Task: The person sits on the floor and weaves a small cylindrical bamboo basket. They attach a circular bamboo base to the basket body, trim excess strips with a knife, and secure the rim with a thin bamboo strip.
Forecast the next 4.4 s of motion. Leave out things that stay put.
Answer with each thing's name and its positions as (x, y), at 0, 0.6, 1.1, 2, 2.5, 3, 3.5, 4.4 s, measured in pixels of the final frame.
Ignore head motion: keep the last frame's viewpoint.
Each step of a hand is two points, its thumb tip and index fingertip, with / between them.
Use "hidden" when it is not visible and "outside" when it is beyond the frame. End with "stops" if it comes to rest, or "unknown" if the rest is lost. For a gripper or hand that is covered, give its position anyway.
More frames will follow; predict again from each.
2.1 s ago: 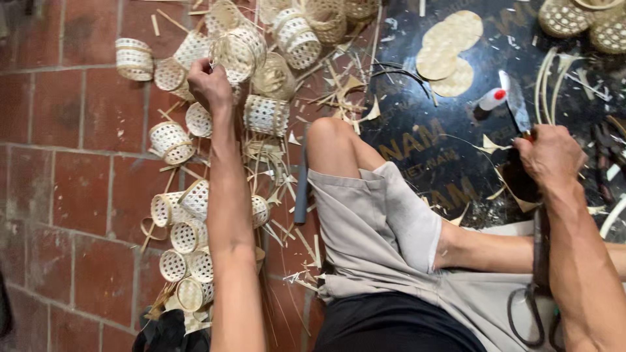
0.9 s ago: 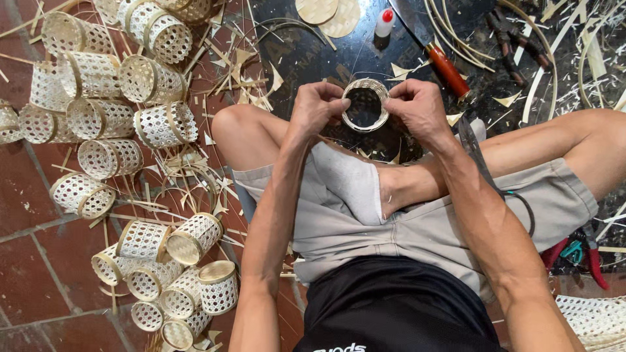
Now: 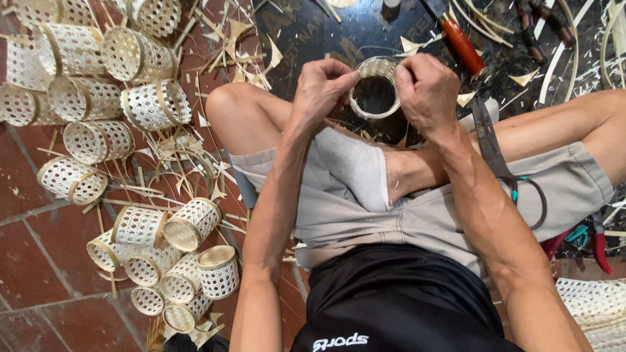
small woven bamboo basket: (376, 89) (384, 83) (384, 83) (379, 90) (385, 90) (385, 86) (388, 84) (391, 91)
curled bamboo band: hidden (383, 102) (386, 82) (380, 64) (384, 64) (387, 58) (389, 57) hidden
left hand: (355, 72)/(353, 78) (352, 84)/(354, 72) (348, 105)/(346, 96) (360, 82)/(356, 69) (367, 82)/(363, 72) (368, 73)/(364, 70) (371, 72)/(372, 62) (374, 120)/(364, 114)
right hand: (398, 64)/(402, 66) (433, 66)/(413, 82) (410, 103)/(406, 90) (400, 73)/(400, 60) (408, 76)/(410, 68) (408, 62)/(412, 60) (406, 57)/(409, 61) (397, 127)/(406, 113)

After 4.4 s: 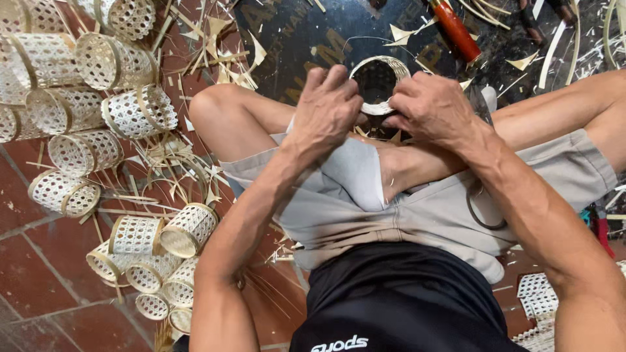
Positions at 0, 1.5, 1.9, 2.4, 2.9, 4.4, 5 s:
small woven bamboo basket: (379, 84) (383, 127) (360, 42) (360, 35) (362, 56) (365, 81) (365, 81)
large black scissors: (486, 161) (486, 161) (486, 161) (486, 161) (486, 161) (518, 198) hidden
left hand: (363, 116)/(352, 110) (360, 118)/(364, 106) (352, 84)/(362, 68) (351, 78)/(361, 66) (354, 100)/(361, 84) (312, 70)/(302, 47) (262, 84)/(250, 65)
right hand: (388, 122)/(396, 106) (397, 110)/(389, 98) (385, 72)/(373, 63) (371, 84)/(365, 37) (381, 103)/(370, 74) (468, 173)/(494, 145) (585, 203)/(587, 200)

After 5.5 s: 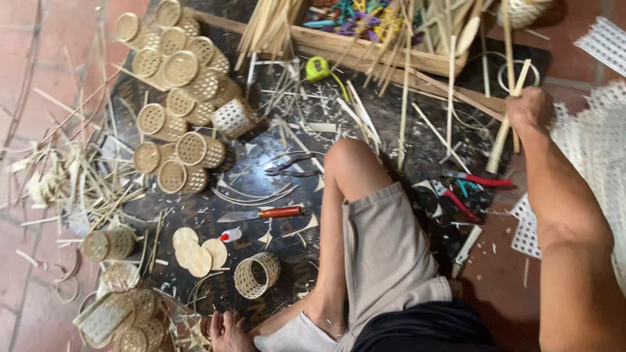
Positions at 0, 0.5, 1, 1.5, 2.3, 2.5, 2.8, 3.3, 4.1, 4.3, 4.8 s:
small woven bamboo basket: (257, 275) (257, 275) (235, 258) (228, 263) (226, 269) (225, 269) (218, 271) stops
thin bamboo rim strip: hidden hidden hidden hidden (223, 200) (223, 200) (219, 194) (206, 189) (201, 271) (202, 276) outside
left hand: (220, 305)/(215, 302) (217, 268)/(216, 263) (225, 264)/(226, 259) (223, 262)/(225, 261) (241, 271)/(239, 267) (243, 271)/(242, 267) (230, 283)/(230, 278) (215, 281)/(217, 275) (150, 304)/(147, 290) (166, 315)/(166, 305) outside

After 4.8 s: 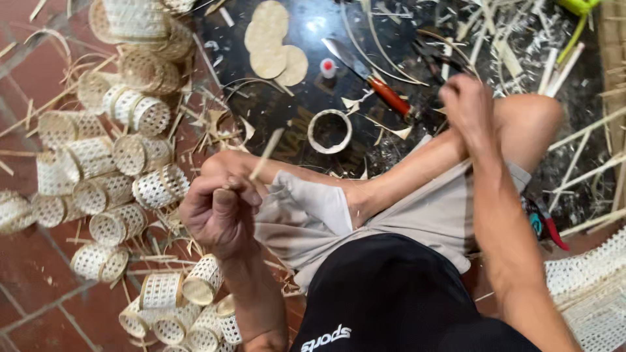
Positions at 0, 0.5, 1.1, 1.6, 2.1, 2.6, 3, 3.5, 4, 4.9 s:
thin bamboo rim strip: (266, 156) (287, 164) (266, 165) (235, 166) (220, 154) (186, 162) (200, 162) (224, 155) (217, 163) (227, 150)
dark-handled pliers: (440, 59) (435, 57) (336, 156) (348, 157) (350, 164) (356, 165) (368, 171) (367, 190) (362, 179) (359, 182)
left hand: (226, 193)/(237, 184) (287, 172)/(290, 159) (301, 155)/(304, 148) (306, 154)/(308, 129) (309, 162)/(313, 144) (317, 162)/(312, 155) (334, 175)/(327, 166) (336, 193)/(325, 192) (322, 182)/(319, 177) (321, 179)/(314, 175)
right hand: (438, 92)/(438, 87) (439, 70)/(445, 61) (360, 171)/(349, 155) (367, 172)/(357, 168) (368, 180)/(352, 176) (368, 176)/(365, 172) (374, 181)/(375, 175) (386, 210)/(359, 200) (379, 198)/(388, 193) (377, 202)/(362, 196)

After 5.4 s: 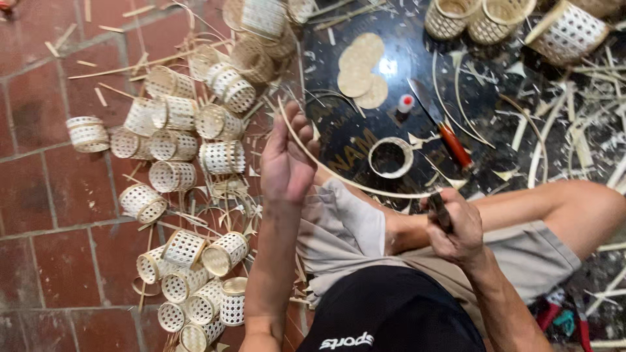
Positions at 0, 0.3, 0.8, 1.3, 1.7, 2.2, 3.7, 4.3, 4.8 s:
thin bamboo rim strip: (337, 176) (337, 139) (311, 162) (308, 162) (318, 160) (301, 168) (306, 151) (376, 170) (396, 172)
dark-handled pliers: (440, 211) (429, 193) (423, 191) (420, 206) (424, 211) (435, 208) (439, 192) (484, 97) (485, 114)
left hand: (274, 122)/(294, 110) (325, 148)/(338, 139) (389, 177)/(392, 168) (394, 196)/(403, 178) (397, 199)/(404, 188) (390, 196)/(399, 178) (365, 156)/(372, 140) (282, 139)/(292, 131) (309, 152)/(319, 148)
right hand: (431, 211)/(434, 207) (429, 205)/(423, 182) (410, 205)/(431, 202) (407, 225)/(428, 228) (409, 230)/(418, 226) (413, 216)/(432, 216) (427, 186)/(438, 181) (472, 103)/(486, 109) (488, 168)/(469, 159)

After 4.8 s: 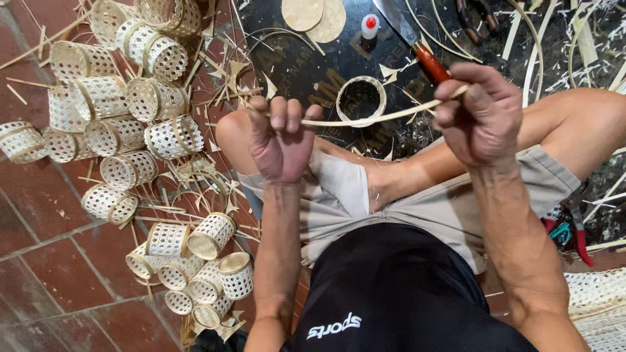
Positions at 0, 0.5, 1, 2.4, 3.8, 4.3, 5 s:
small woven bamboo basket: (361, 102) (361, 102) (360, 101) (359, 102) (358, 107) (343, 147) (364, 113)
thin bamboo rim strip: (362, 121) (367, 93) (362, 80) (359, 80) (359, 87) (340, 120) (360, 89)
left hand: (250, 118)/(260, 111) (356, 154)/(358, 145) (350, 144)/(352, 135) (350, 142)/(353, 134) (353, 140)/(352, 133) (324, 181)/(338, 161) (345, 102)/(343, 94)
right hand: (475, 93)/(450, 84) (388, 149)/(396, 139) (373, 138)/(382, 128) (364, 125)/(376, 121) (372, 133)/(378, 125) (354, 118)/(352, 104) (367, 93)/(367, 83)

